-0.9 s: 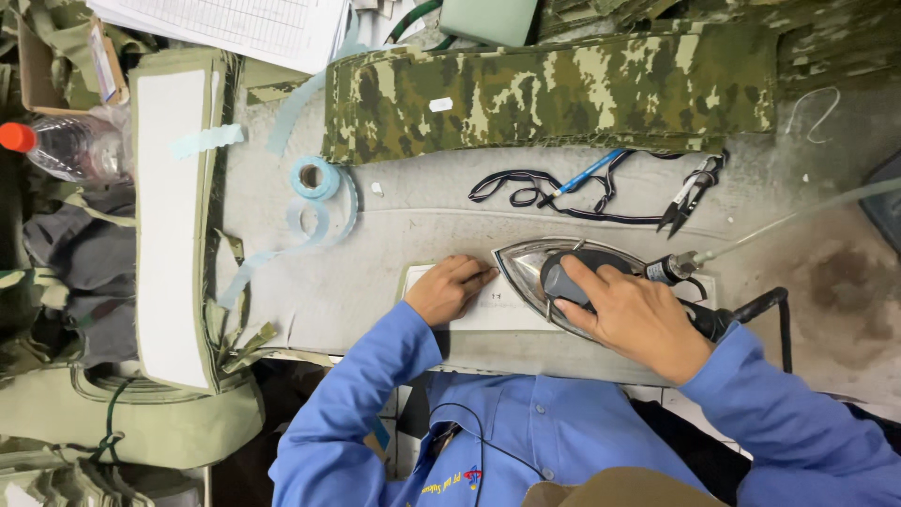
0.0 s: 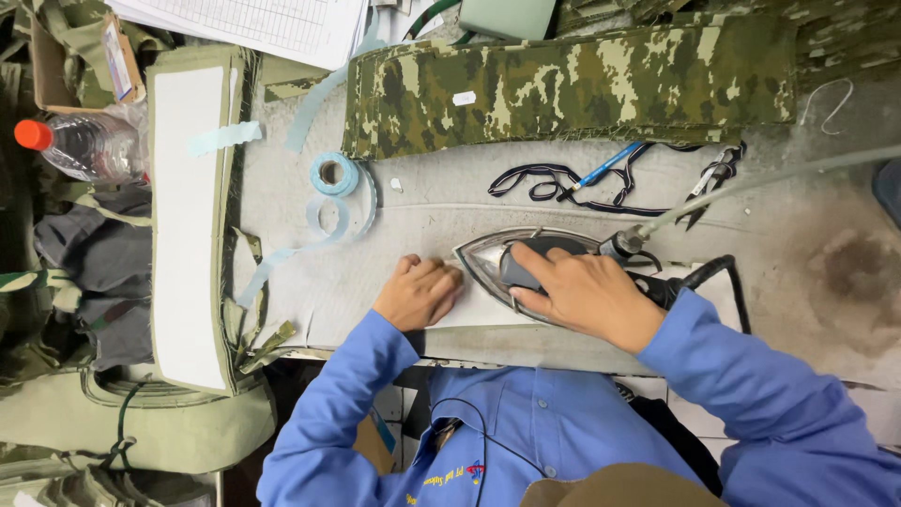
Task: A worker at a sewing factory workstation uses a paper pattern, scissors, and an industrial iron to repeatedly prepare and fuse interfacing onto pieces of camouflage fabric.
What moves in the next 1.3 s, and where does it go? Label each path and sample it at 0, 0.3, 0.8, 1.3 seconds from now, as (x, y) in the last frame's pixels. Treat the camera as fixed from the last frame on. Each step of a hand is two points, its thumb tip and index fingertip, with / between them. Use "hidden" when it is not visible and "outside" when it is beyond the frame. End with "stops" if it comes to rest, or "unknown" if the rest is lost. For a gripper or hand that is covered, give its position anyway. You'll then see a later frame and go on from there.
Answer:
industrial steam iron: (546, 276) (561, 293) (855, 282) (888, 277)
left hand: (458, 291)/(461, 273) (472, 294)/(468, 265) (441, 294)/(429, 278) (427, 302)/(415, 293)
right hand: (522, 293)/(515, 248) (539, 319)/(530, 274) (881, 257)/outside (717, 307)/(742, 286)

